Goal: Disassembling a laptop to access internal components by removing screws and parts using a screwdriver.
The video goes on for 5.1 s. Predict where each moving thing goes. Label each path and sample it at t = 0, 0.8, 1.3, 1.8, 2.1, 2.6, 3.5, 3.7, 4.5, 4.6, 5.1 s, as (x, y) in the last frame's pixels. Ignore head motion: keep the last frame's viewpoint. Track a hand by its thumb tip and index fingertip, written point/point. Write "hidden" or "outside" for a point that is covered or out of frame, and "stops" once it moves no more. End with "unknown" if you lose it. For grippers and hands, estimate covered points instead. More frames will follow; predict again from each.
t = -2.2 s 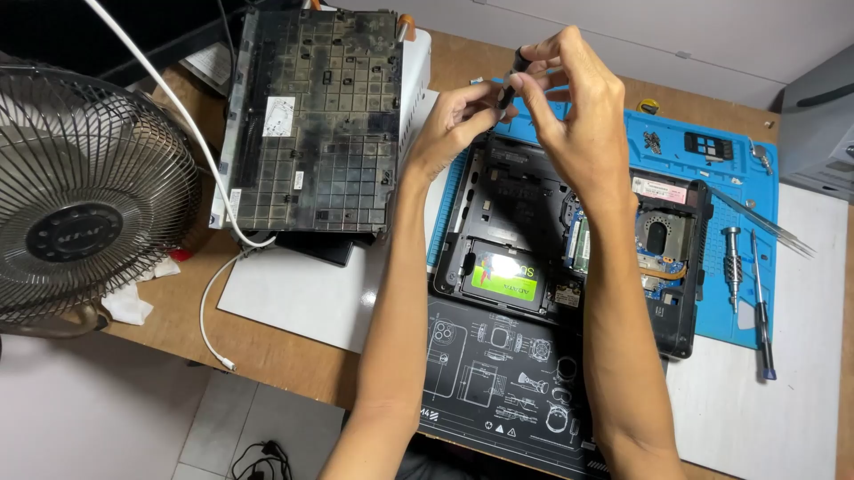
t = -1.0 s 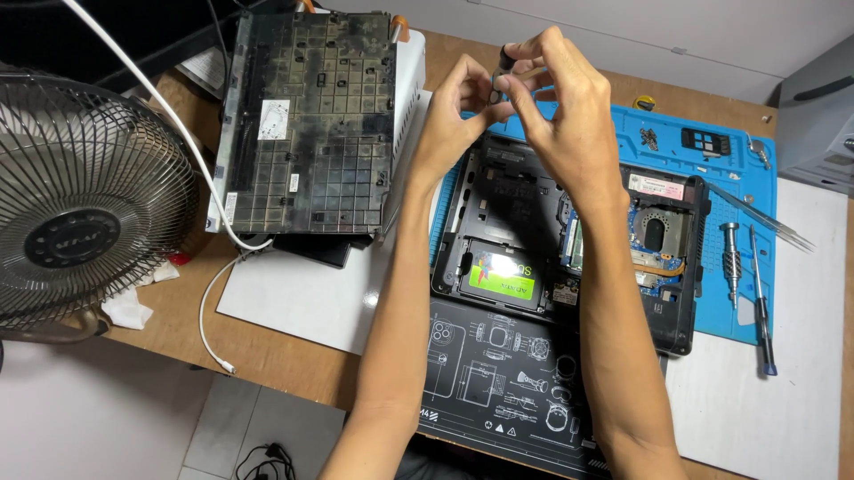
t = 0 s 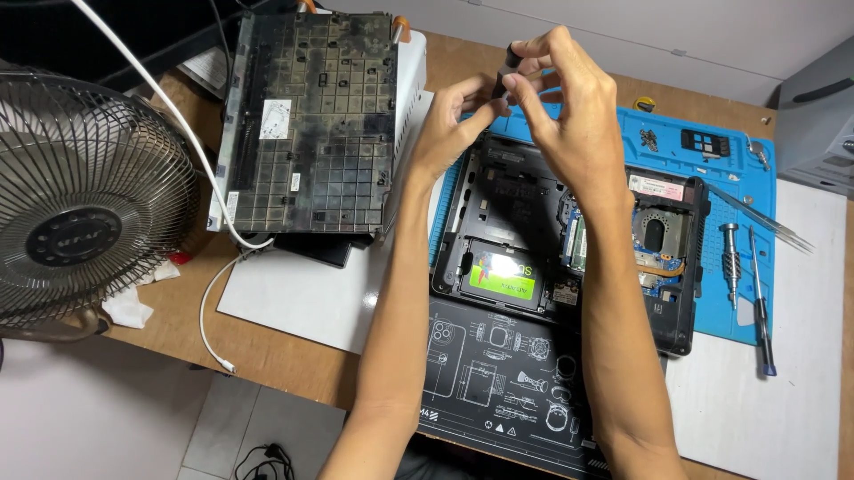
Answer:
left hand: (504, 103)/(513, 108) (518, 105)/(506, 100) (504, 110)/(513, 101) (521, 107)/(492, 98) (504, 107)/(521, 95) (519, 115)/(505, 105) (508, 110)/(504, 106) (518, 115)/(493, 107) (502, 108)/(501, 99) (500, 108)/(513, 108) (521, 111)/(490, 111)

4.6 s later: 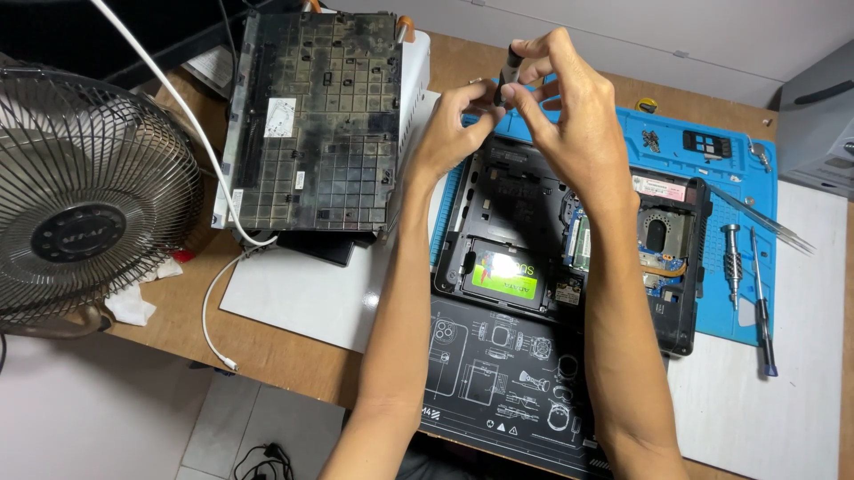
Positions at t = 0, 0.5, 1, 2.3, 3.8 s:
black and silver screwdriver: (502, 91) (502, 93) (507, 92) (664, 204) (693, 293)
left hand: (504, 107)/(517, 108) (525, 110)/(494, 110) (512, 105)/(513, 106) (651, 230)/(650, 222) (668, 301)/(657, 301)
right hand: (506, 85)/(523, 72) (505, 85)/(525, 72) (517, 77)/(534, 63) (716, 196)/(729, 169) (736, 311)/(731, 284)

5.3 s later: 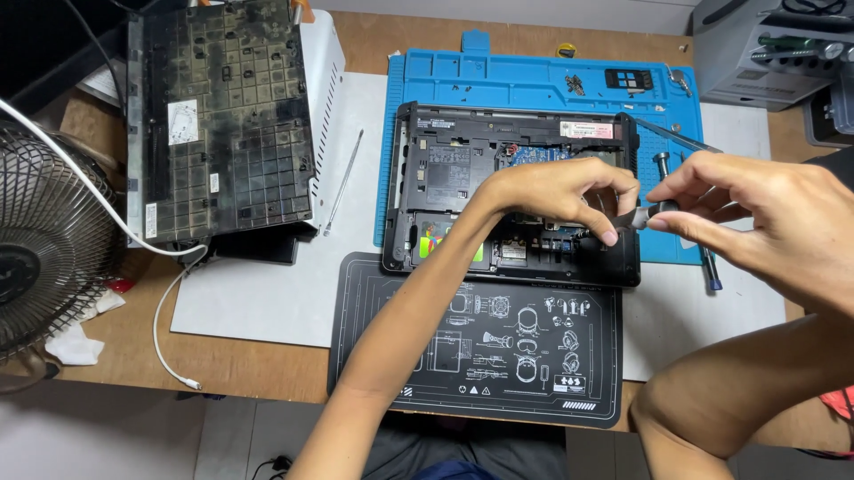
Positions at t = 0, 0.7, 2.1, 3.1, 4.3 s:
left hand: (617, 245)/(612, 224) (621, 225)/(622, 225) (626, 239)/(629, 207) (624, 228)/(623, 212) (625, 239)/(629, 205)
right hand: (655, 226)/(663, 212) (651, 213)/(652, 204) (651, 209)/(658, 200) (649, 207)/(654, 194) (651, 205)/(656, 193)

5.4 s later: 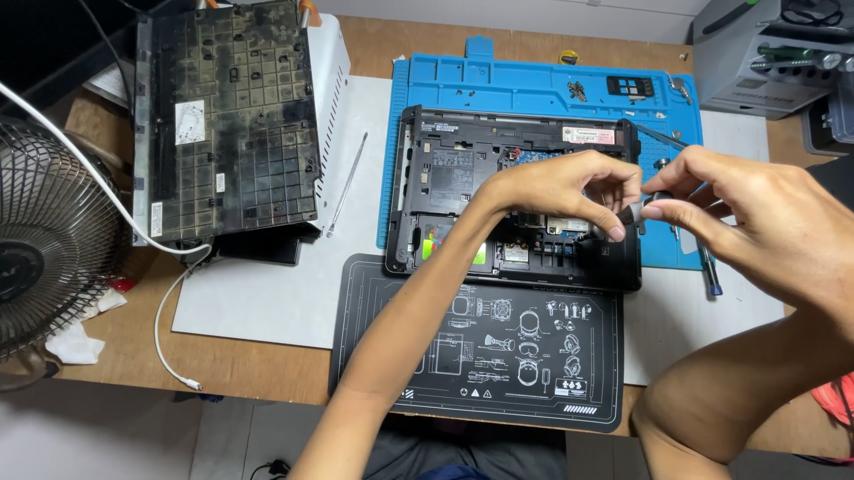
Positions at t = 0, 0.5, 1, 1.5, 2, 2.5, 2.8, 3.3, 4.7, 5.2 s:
black and silver screwdriver: (627, 215) (626, 214) (625, 214) (623, 215) (627, 143) (622, 135) (617, 130) stops
left hand: (626, 241)/(624, 216) (625, 236)/(624, 220) (619, 250)/(612, 216) (617, 245)/(610, 224) (623, 159)/(641, 150) (617, 148)/(643, 130) (611, 145)/(635, 128) (605, 139)/(635, 118) (625, 147)/(593, 134) (630, 152)/(630, 134)
right hand: (654, 213)/(655, 200) (652, 210)/(658, 201) (653, 210)/(658, 203) (645, 212)/(655, 206) (655, 167)/(668, 107) (641, 137)/(643, 118) (643, 134)/(636, 112) (635, 132)/(648, 119) (619, 122)/(634, 110) (620, 114)/(650, 109)

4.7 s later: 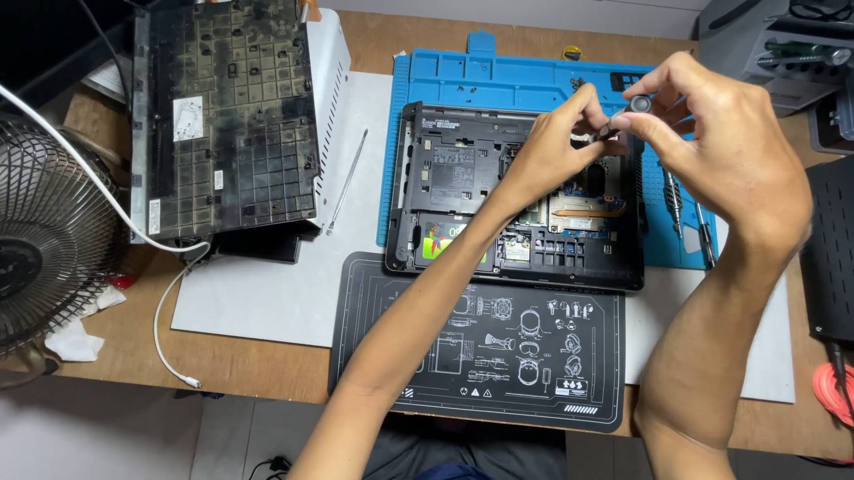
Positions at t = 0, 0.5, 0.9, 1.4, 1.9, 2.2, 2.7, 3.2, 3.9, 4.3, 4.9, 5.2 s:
left hand: (627, 144)/(595, 131) (633, 149)/(633, 131) (630, 141)/(595, 128) (628, 142)/(624, 132) (613, 140)/(624, 135) (630, 145)/(614, 134) (625, 146)/(598, 133) (624, 147)/(593, 138) (613, 143)/(625, 126) (618, 144)/(607, 132) (608, 141)/(616, 136) (617, 142)/(616, 133)
right hand: (622, 119)/(638, 106) (623, 110)/(654, 105) (608, 115)/(646, 116) (624, 113)/(656, 108) (620, 118)/(654, 110) (615, 112)/(648, 110) (621, 117)/(655, 110) (616, 119)/(649, 113) (624, 112)/(654, 109) (627, 108)/(648, 101) (624, 110)/(647, 103) (622, 113)/(645, 107)

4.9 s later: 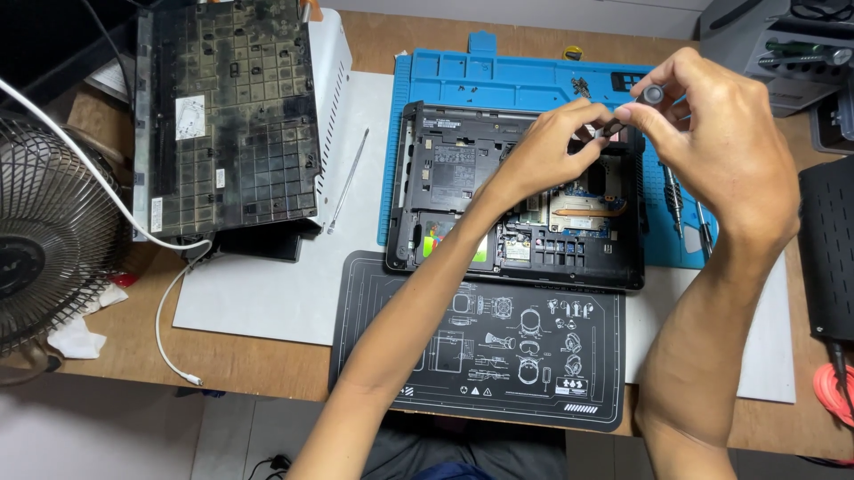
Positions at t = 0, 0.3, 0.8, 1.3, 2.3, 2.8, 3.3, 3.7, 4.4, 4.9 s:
black and silver screwdriver: (618, 123) (618, 125) (619, 125) (619, 126) (622, 124) (627, 118) (630, 113) (622, 104) (547, 134) (461, 163)
left hand: (608, 140)/(616, 135) (617, 140)/(616, 132) (619, 143)/(612, 138) (617, 144)/(608, 140) (617, 146)/(612, 136) (613, 137)/(617, 128) (616, 137)/(618, 125) (612, 126)/(617, 127) (536, 157)/(538, 157) (444, 110)/(458, 127)
right hand: (624, 109)/(646, 102) (622, 112)/(644, 106) (624, 118)/(642, 110) (618, 121)/(639, 110) (635, 123)/(635, 106) (644, 118)/(644, 95) (646, 114)/(647, 93) (631, 105)/(649, 72) (549, 135)/(570, 106) (461, 174)/(479, 136)

